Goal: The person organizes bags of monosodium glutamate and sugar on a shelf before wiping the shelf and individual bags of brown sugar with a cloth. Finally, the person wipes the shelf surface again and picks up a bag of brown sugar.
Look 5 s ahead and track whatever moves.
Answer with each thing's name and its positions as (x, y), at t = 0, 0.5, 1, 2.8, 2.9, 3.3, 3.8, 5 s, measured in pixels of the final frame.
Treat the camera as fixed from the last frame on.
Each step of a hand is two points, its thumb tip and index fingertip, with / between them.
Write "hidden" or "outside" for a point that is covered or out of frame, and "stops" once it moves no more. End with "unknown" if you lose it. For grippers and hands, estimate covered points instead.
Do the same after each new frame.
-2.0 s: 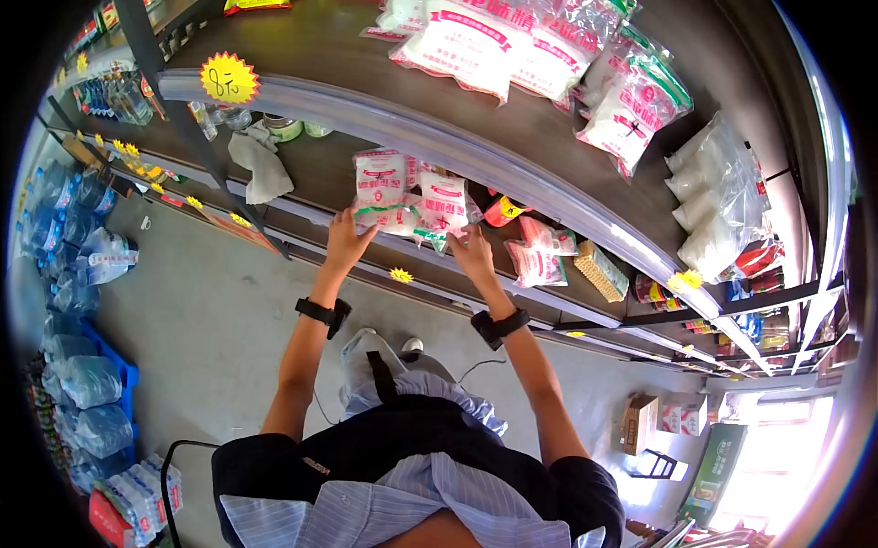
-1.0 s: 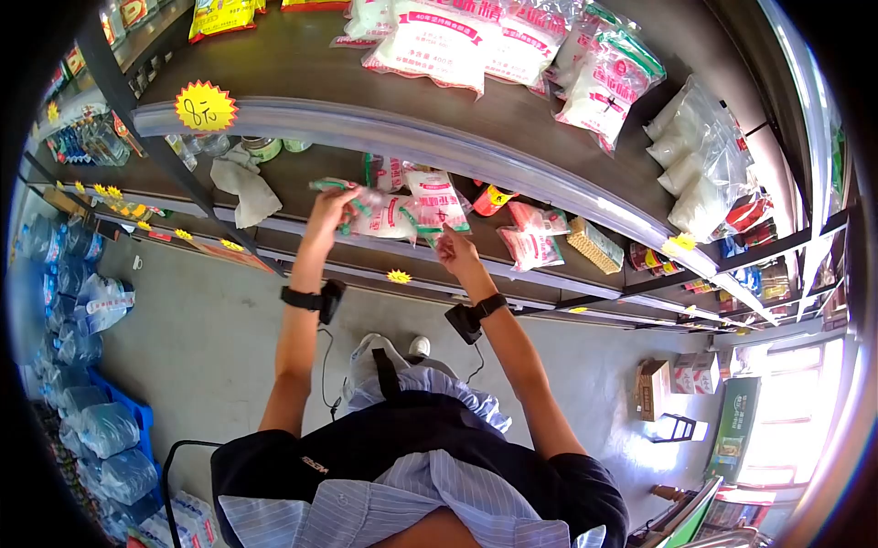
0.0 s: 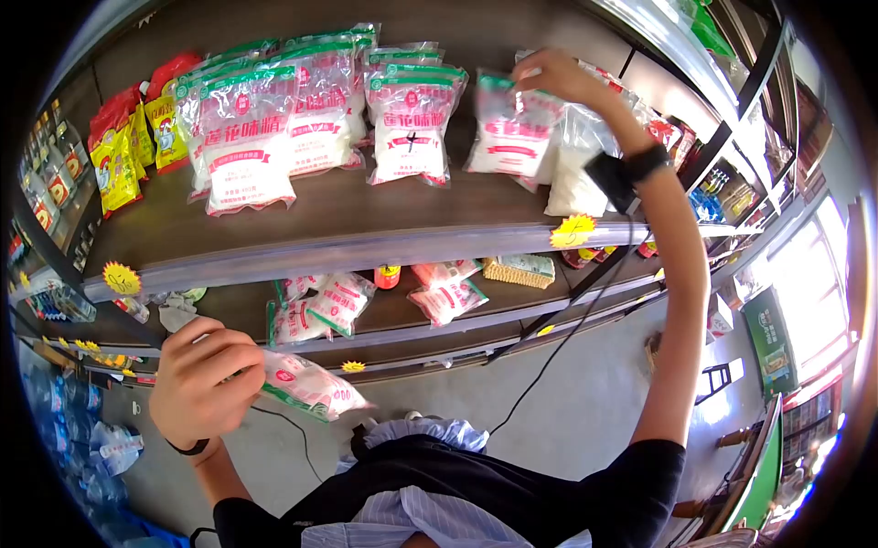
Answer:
small pink-and-white MSG bag: (305, 385) (309, 426) (305, 374) (469, 116) stops
small pink-and-white MSG bag: (513, 130) (467, 86) (473, 95) hidden hidden hidden hidden hidden
small MSG bag marked 4: (300, 286) (300, 286) (300, 286) (300, 286) (300, 286) (300, 286) (296, 293) (253, 430)
left hand: (252, 383)/(250, 373) (265, 426)/(261, 419) (262, 375)/(257, 369) (217, 370)/(216, 369) (235, 364)/(233, 363) (284, 310)/(273, 310) (280, 268)/(277, 271) (239, 434)/(238, 432)
right hand: (521, 83)/(518, 75) (472, 50)/(467, 48) (470, 51)/(465, 50) (504, 81)/(498, 65) (504, 74)/(500, 58) (378, 353)/(370, 340) (332, 326)/(322, 325) (326, 328)/(324, 314)

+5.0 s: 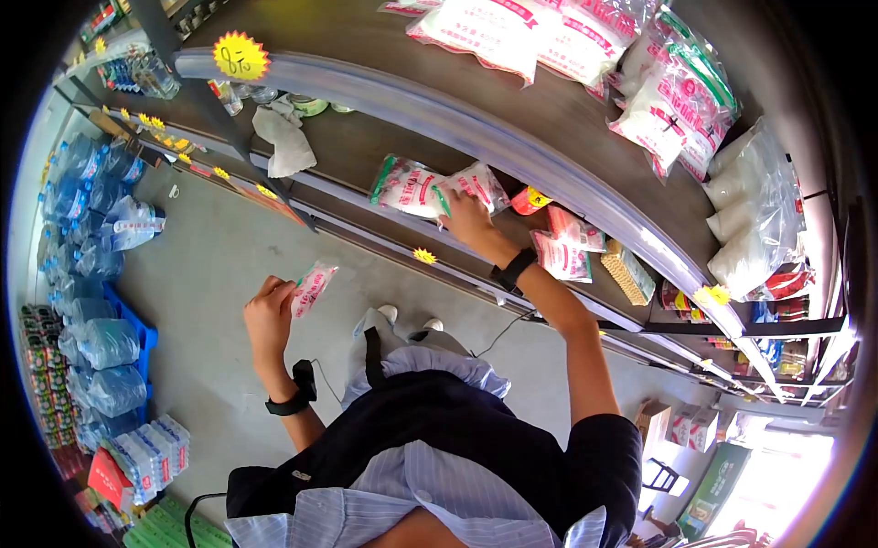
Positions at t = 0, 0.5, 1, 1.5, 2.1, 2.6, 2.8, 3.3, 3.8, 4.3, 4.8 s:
small MSG bag marked 4: (311, 289) (299, 287) (339, 261) (394, 258) (568, 193) (701, 139) (677, 142) (668, 145) stops
small pink-and-white MSG bag: (473, 189) (466, 189) (601, 329) (751, 204) (721, 175) (716, 150) (709, 151) (713, 178) (706, 167) stops
small MSG bag marked 4: (407, 186) (407, 186) (407, 186) (407, 186) (407, 186) (407, 186) (407, 186) (407, 186) (407, 186) (420, 189) (439, 195)
left hand: (294, 287)/(294, 285) (282, 280)/(282, 278) (327, 244)/(330, 241) (374, 250)/(377, 245) (590, 115)/(589, 94) (736, 102)/(733, 89) (719, 104)/(716, 89) (691, 104)/(700, 78) (387, 206)/(383, 197) (409, 192)/(381, 171) (433, 195)/(422, 185)
right hand: (443, 218)/(449, 203) (500, 198)/(494, 185) (716, 326)/(716, 301) (793, 174)/(799, 183) (761, 139)/(759, 127) (746, 106)/(740, 95) (737, 107)/(734, 93) (737, 169)/(746, 142) (679, 157)/(714, 130) (713, 172)/(745, 157) (617, 277)/(619, 260)

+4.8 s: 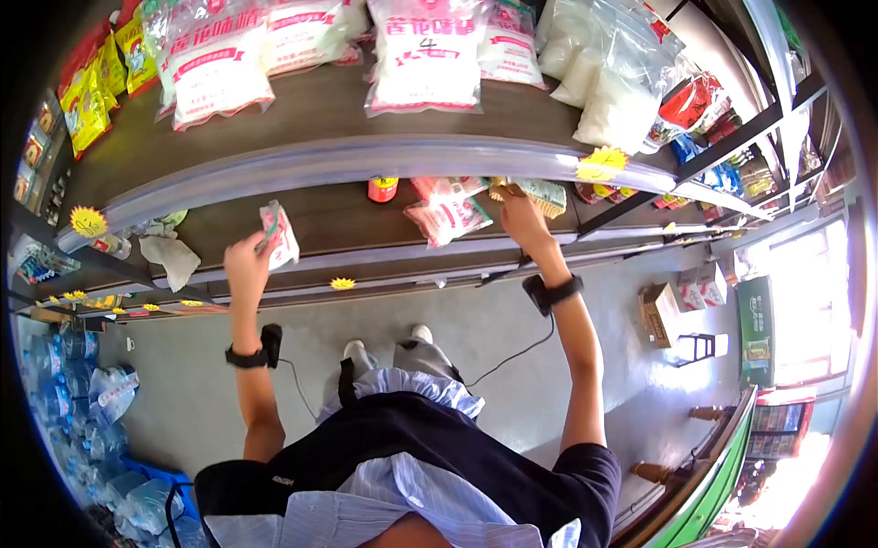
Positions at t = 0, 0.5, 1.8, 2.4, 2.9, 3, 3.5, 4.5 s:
small MSG bag marked 4: (280, 234) (371, 340) (344, 299) (536, 78) stops
small pink-and-white MSG bag: (449, 188) (448, 191) (513, 51) hidden hidden hidden hidden hidden
small pink-and-white MSG bag: (447, 219) (447, 219) (447, 219) (447, 219) (447, 219) (447, 219) (441, 218) (431, 61)
left hand: (274, 238)/(263, 234) (331, 352)/(320, 349) (301, 318)/(285, 316) (531, 28)/outside (518, 124)/(524, 84) (528, 116)/(533, 73) (474, 129)/(473, 84) (396, 117)/(389, 66)
right hand: (497, 205)/(490, 188) (477, 170)/(468, 159) (512, 93)/(497, 52) (553, 82)/(550, 52) (581, 178)/(589, 141) (542, 249)/(533, 223) (451, 215)/(469, 191) (446, 16)/outside

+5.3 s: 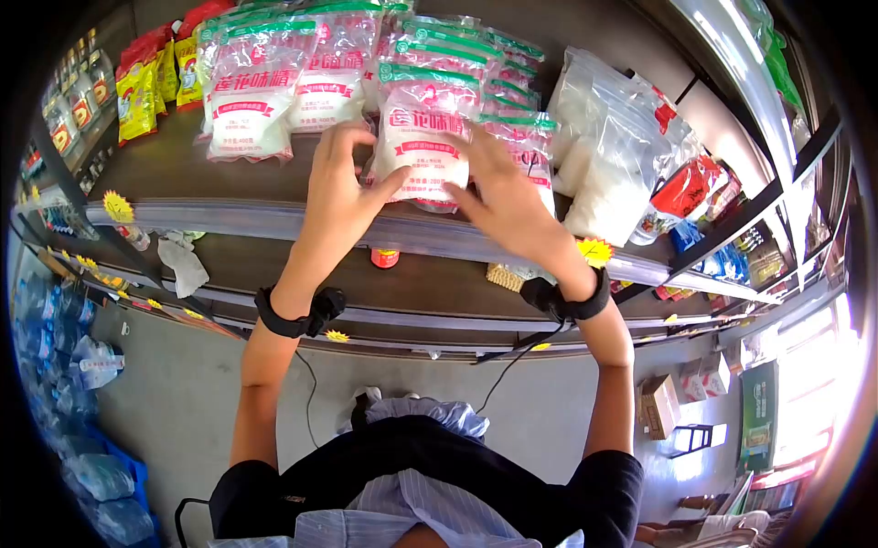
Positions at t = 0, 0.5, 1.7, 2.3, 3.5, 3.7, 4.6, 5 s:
small MSG bag marked 4: (436, 204) (430, 134) (424, 154) stops
small pink-and-white MSG bag: (425, 137) (343, 127) (383, 109) (385, 119) hidden hidden hidden hidden
grey cleaning cloth: (182, 264) (182, 264) (182, 264) (182, 264) (304, 278) (362, 288) (611, 368) (615, 361)
left hand: (404, 169)/(384, 123) (340, 167)/(316, 138) (350, 140)/(338, 120) (121, 217)/(99, 216) (333, 300)/(322, 292) (400, 306)/(387, 298) (603, 366)/(606, 345) (668, 169)/(667, 129)
right hand: (455, 180)/(456, 127) (446, 120)/(455, 60) (455, 94)/(450, 87) (382, 236)/(381, 191) (436, 392)/(435, 381) (477, 409)/(476, 397) (580, 380)/(581, 348) (607, 381)/(607, 343)

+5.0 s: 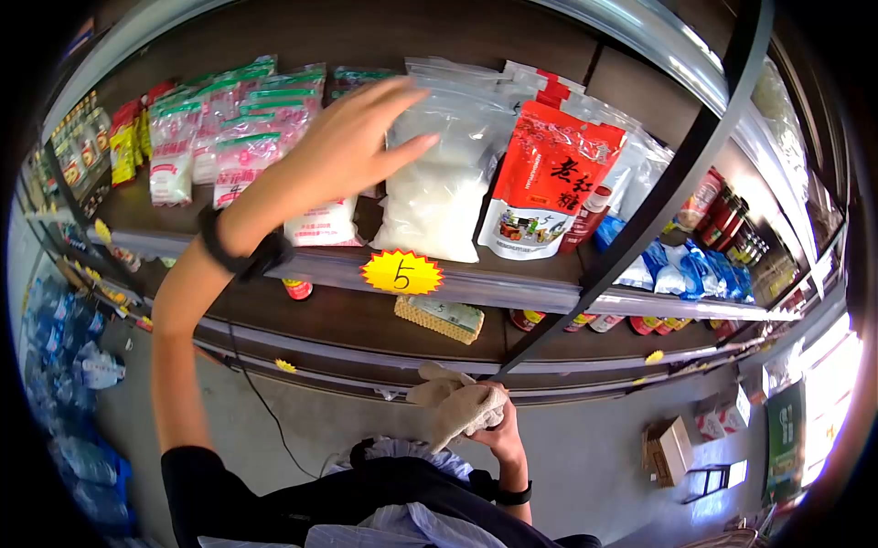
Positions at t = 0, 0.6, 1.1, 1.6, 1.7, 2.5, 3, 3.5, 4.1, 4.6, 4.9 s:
grey cleaning cloth: (460, 406) (509, 418) (518, 423) (454, 425) (445, 427) (462, 431) (477, 427) (510, 434) (505, 400) (445, 410) (381, 406)
bunch of clear white sugar bags: (436, 185) (436, 197) (374, 233) (329, 379) (336, 350) (335, 310) stops
bunch of clear white sugar bags: (450, 79) (450, 79) (450, 79) (450, 79) (450, 79) (450, 79) (450, 79) (437, 143) (307, 220) (203, 415) (197, 335)
left hand: (426, 135)/(419, 89) (485, 114)/(427, 116) (279, 53)/(277, 88) (326, 335)/(295, 356) (328, 312)/(306, 331) (363, 337)/(366, 315) (493, 83)/(468, 48) (487, 80)/(453, 80) (243, 61)/(228, 64) (156, 358)/(152, 381) (162, 304)/(168, 330)
right hand: (463, 431)/(474, 383) (503, 444)/(518, 402) (511, 448)/(528, 412) (466, 454)/(466, 414) (459, 458)/(457, 418) (463, 454)/(475, 421) (473, 447)/(489, 415) (502, 450)/(523, 424) (505, 417)/(519, 387) (459, 426)/(458, 390) (398, 426)/(406, 389)

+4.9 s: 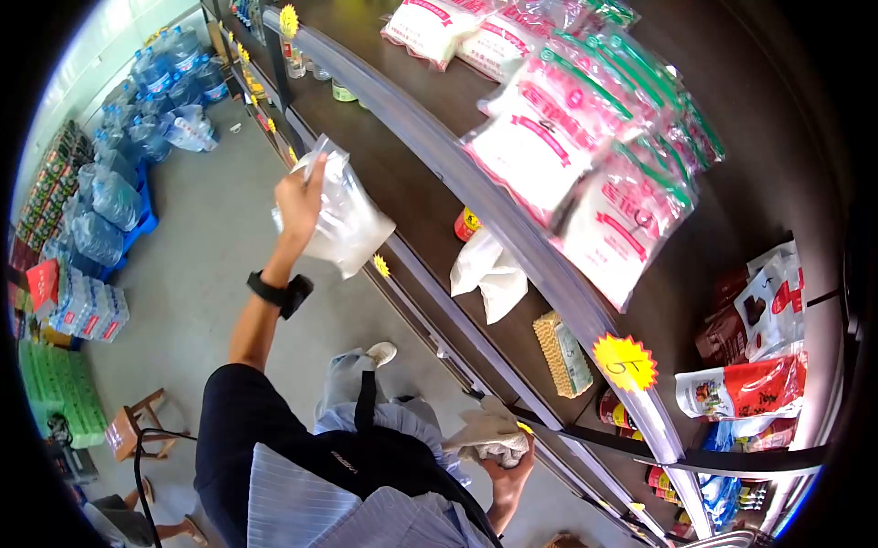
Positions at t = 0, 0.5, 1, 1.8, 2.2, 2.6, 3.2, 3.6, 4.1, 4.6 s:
grey cleaning cloth: (490, 433) (458, 423) (662, 433) (684, 258) (649, 314) (677, 451) (678, 441) (673, 445) (652, 409) (658, 350)
bunch of clear white sugar bags: (340, 212) (406, 187) stops
left hand: (323, 153)/(307, 184) (413, 131)/(407, 126) (414, 185)/(413, 180) (584, 275)/(611, 241) (600, 279)/(628, 246) (643, 379)/(672, 355) (690, 385)/(694, 374) (681, 381)/(696, 372) (623, 384)/(652, 361) (616, 370)/(640, 346)
right hand: (481, 451)/(511, 422) (450, 441)/(484, 419) (659, 436)/(703, 392) (676, 235)/(684, 226) (685, 301)/(687, 277) (685, 523)/(704, 514) (687, 442)/(696, 431) (684, 447)/(683, 446) (661, 420)/(666, 410) (666, 318)/(669, 290)

